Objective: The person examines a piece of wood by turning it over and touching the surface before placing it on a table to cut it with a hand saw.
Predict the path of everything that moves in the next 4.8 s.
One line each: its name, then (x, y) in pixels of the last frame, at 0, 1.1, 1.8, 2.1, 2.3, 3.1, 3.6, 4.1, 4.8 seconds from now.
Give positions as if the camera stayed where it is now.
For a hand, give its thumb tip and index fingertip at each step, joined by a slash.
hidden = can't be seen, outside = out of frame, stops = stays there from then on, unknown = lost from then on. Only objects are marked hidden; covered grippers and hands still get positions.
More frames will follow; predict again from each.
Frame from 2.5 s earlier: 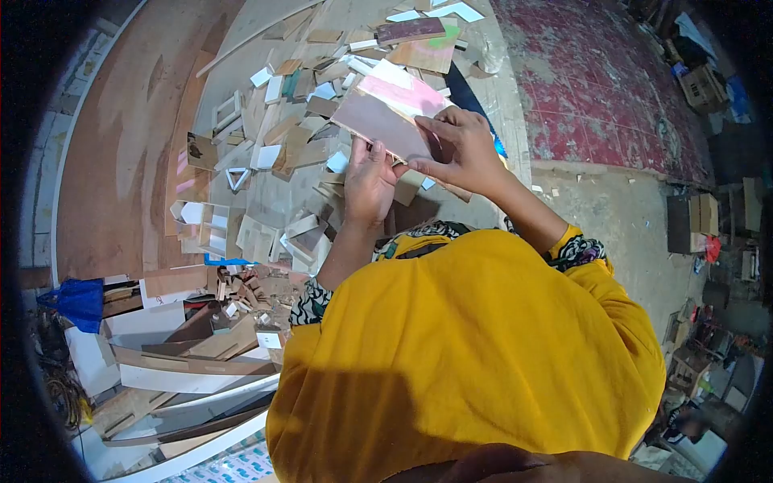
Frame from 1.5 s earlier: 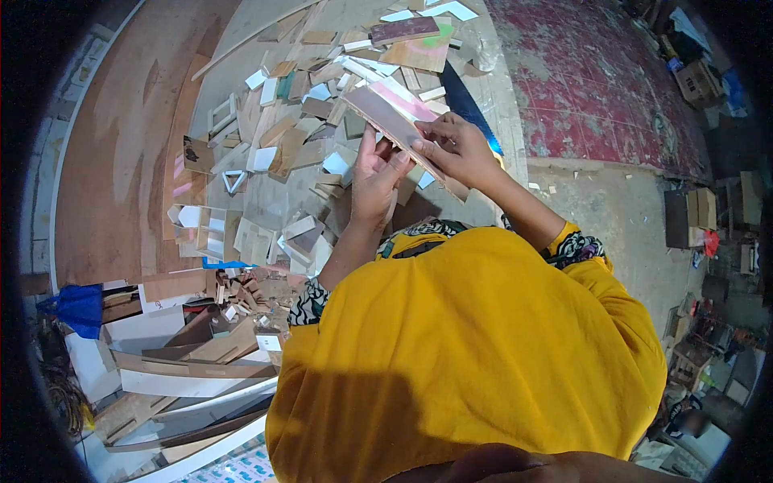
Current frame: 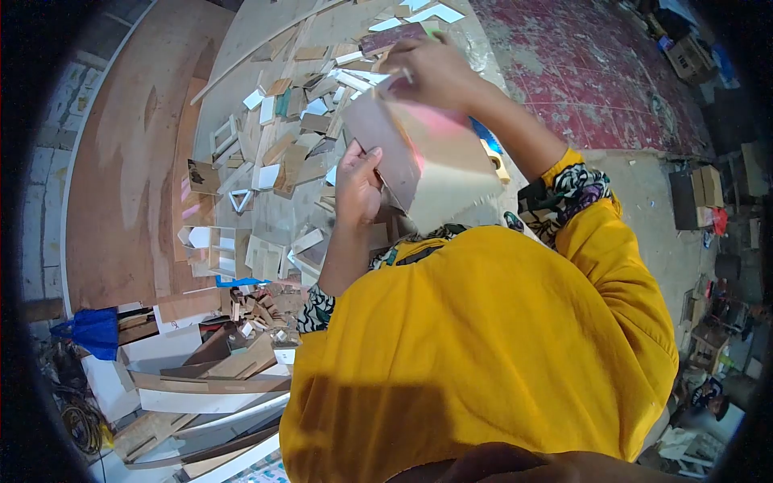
plywood panel with pink and green paint: (432, 151) (374, 68) (367, 82) (347, 93) (353, 101) (376, 133) (380, 133) (406, 141) (404, 144)
brown angled wood piece: (382, 145) (342, 106) (350, 112) (357, 109) (363, 107) (388, 97) (394, 95) (384, 104) (374, 125)
left hand: (382, 152)/(384, 128) (358, 128)/(339, 108) (343, 141)/(343, 128) (343, 134)/(339, 109) (302, 125)/(239, 116) (317, 124)/(289, 107) (332, 119)/(299, 97) (373, 124)/(372, 116) (370, 139)/(372, 128)
right hand: (400, 87)/(386, 69) (395, 126)/(391, 119) (404, 120)/(408, 62) (404, 138)/(387, 134) (423, 142)/(412, 143) (433, 98)/(438, 80) (432, 92)/(433, 76) (399, 97)/(387, 71) (402, 104)/(389, 82)

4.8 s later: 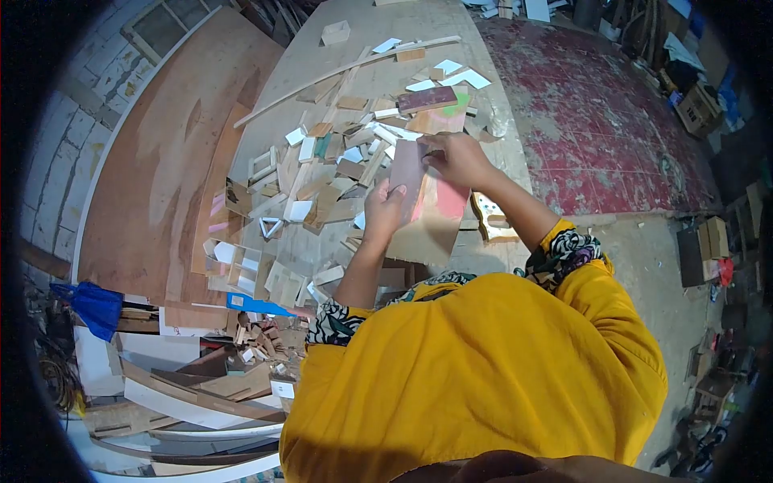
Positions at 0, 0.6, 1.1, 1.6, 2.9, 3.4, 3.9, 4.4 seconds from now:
plywood panel with pink and green paint: (431, 196) (416, 184) (404, 176) (409, 192) (422, 194) (405, 169) (384, 148) (387, 136)
brown angled wood piece: (407, 176) (383, 171) (368, 174) (377, 184) (395, 170) (365, 168) (346, 163) (352, 154)
left hand: (402, 188)/(404, 179) (385, 179)/(388, 170) (369, 179)/(371, 171) (379, 190)/(380, 183) (393, 185)/(394, 177) (368, 172)/(369, 165) (346, 166)/(347, 157) (351, 158)/(354, 147)
right hand: (433, 160)/(425, 139) (427, 150)/(430, 114) (437, 149)/(437, 153) (441, 152)/(448, 165) (412, 144)/(406, 133) (416, 120)/(414, 80) (444, 151)/(429, 149) (412, 186)/(403, 188)

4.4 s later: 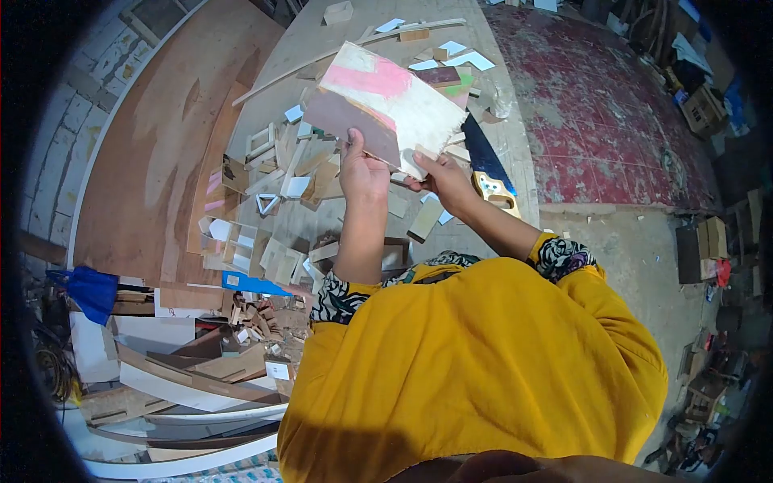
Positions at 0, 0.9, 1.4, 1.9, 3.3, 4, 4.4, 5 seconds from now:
plywood panel with pink and green paint: (389, 109) (389, 112) (398, 112) (400, 116) (445, 189) (438, 189) stops
brown angled wood piece: (353, 126) (352, 128) (367, 129) (377, 134) (426, 162) (414, 179) (413, 183) (414, 187)
left hand: (352, 130)/(355, 120) (359, 139)/(352, 126) (374, 138)/(367, 127) (371, 145)/(372, 126) (412, 179)/(418, 175) (408, 184)/(413, 181) (410, 186)/(414, 179) (409, 194)/(412, 180)
right hand: (413, 159)/(404, 161) (453, 127)/(455, 105) (420, 160)/(420, 123) (414, 165)/(419, 136) (441, 125)/(425, 104) (416, 147)/(416, 108) (420, 154)/(423, 117) (423, 157)/(425, 120)

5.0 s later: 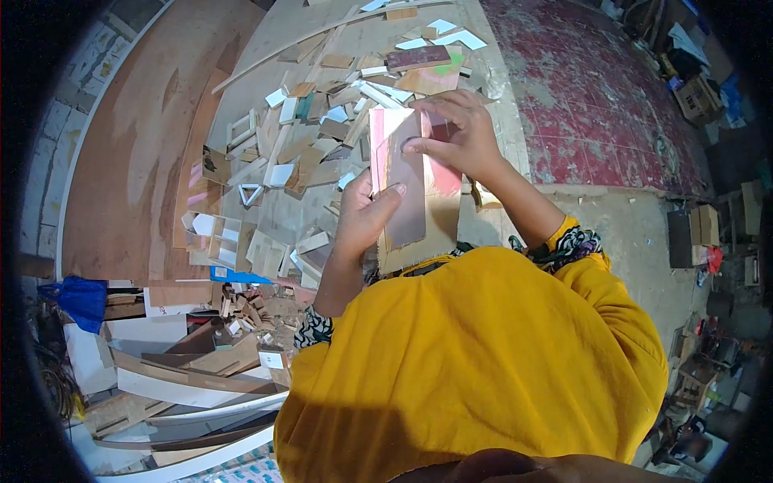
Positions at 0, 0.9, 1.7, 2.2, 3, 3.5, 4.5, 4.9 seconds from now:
plywood panel with pink and green paint: (431, 185) (427, 189) (392, 179) (406, 175) (406, 167) (402, 167) (398, 169) (401, 176)
brown angled wood piece: (406, 179) (401, 177) (407, 178) (404, 127) (391, 128) (381, 133) stops
left hand: (400, 187)/(403, 171) (351, 155)/(392, 154) (353, 160)/(374, 154) (352, 159)/(378, 150) (365, 168)/(383, 159) (345, 161)/(361, 153) (342, 162)/(360, 154) (339, 157)/(362, 153)
right hand: (415, 146)/(418, 105) (405, 146)/(413, 110) (420, 161)/(409, 122) (442, 108)/(454, 103) (442, 105)/(442, 107) (433, 115)/(434, 106) (443, 115)/(442, 118) (439, 121)/(436, 103)

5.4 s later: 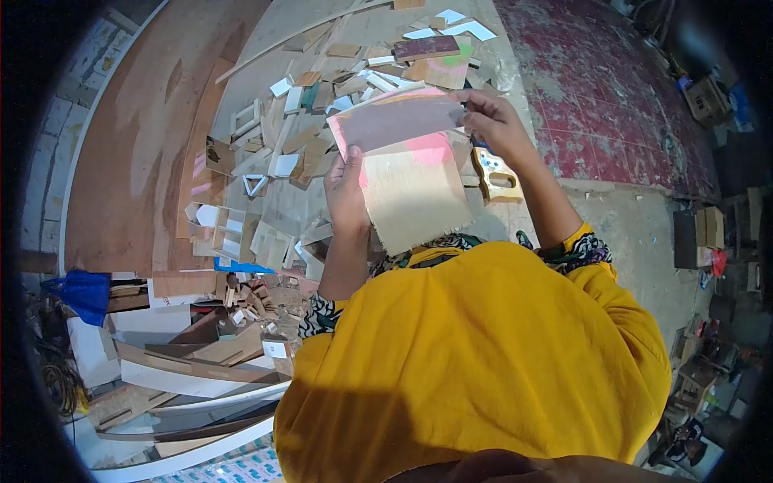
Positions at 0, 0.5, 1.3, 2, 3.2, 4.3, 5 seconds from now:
plywood panel with pink and green paint: (405, 167) (361, 131) (385, 117) (377, 113) (385, 105) stops
brown angled wood piece: (400, 123) (396, 101) (360, 134) (353, 140) (358, 130) stops
left hand: (348, 150)/(364, 144) (313, 153)/(325, 137) (332, 150)/(347, 128) (334, 151)/(350, 128) (341, 149)/(366, 123) (354, 141)/(366, 122) (345, 142)/(362, 120)
right hand: (462, 117)/(448, 99) (436, 143)/(438, 112) (396, 180)/(393, 128) (392, 182)/(386, 132) (391, 172)/(393, 119) stops

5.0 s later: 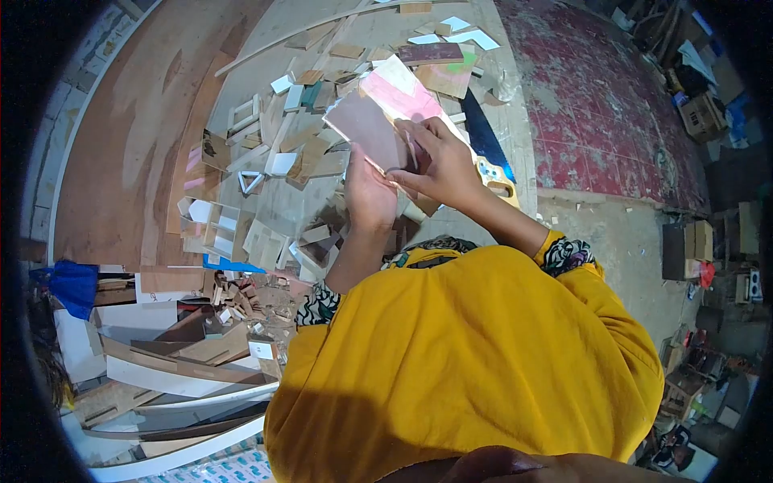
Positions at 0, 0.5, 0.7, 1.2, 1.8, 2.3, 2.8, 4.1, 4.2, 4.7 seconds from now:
plywood panel with pink and green paint: (400, 109) (401, 111) (403, 110) (407, 112) (408, 111) (406, 110) (398, 116) (437, 166) (439, 167) (442, 175)
brown angled wood piece: (370, 130) (369, 131) (370, 131) (372, 134) (373, 132) (371, 132) (366, 140) (403, 146) stops
left hand: (353, 144)/(370, 122) (350, 146)/(371, 125) (350, 146)/(371, 126) (360, 145)/(375, 125) (366, 145)/(377, 125) (362, 145)/(375, 125) (344, 142)/(363, 121) (390, 154)/(397, 138) stops
right hand: (397, 176)/(405, 125) (395, 178)/(403, 127) (396, 178)/(404, 128) (399, 176)/(408, 125) (400, 176)/(408, 126) (399, 177)/(408, 125) (418, 161)/(407, 123) (429, 129)/(414, 100) (430, 129)/(417, 100) (434, 131)/(419, 104)

